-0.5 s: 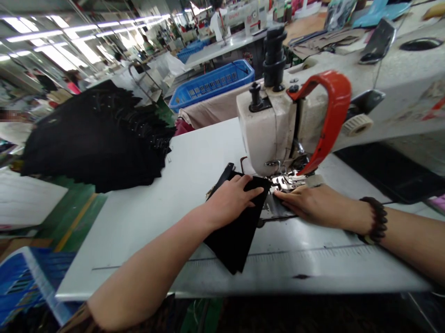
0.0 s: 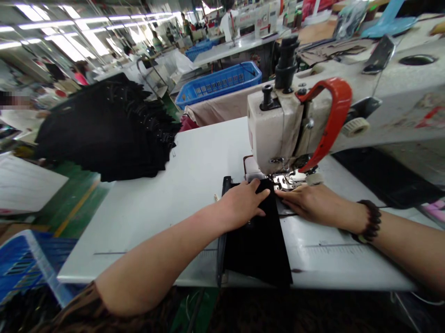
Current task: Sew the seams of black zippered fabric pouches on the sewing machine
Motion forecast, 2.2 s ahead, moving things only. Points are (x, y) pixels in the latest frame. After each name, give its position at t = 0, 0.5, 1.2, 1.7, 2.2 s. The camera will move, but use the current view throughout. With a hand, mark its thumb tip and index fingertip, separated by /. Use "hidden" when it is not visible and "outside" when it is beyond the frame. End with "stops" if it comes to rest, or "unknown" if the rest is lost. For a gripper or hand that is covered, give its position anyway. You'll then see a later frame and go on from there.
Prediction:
black zippered fabric pouch: (253, 236) (262, 240) (279, 248) (279, 250) (265, 243)
left hand: (264, 212)/(268, 191) (247, 239)/(247, 209) (233, 207)/(227, 200) (233, 211)/(233, 205) (227, 194)/(229, 188)
right hand: (285, 199)/(276, 194) (303, 231)/(292, 231) (250, 198)/(241, 192) (251, 196)/(242, 194) (263, 211)/(253, 205)

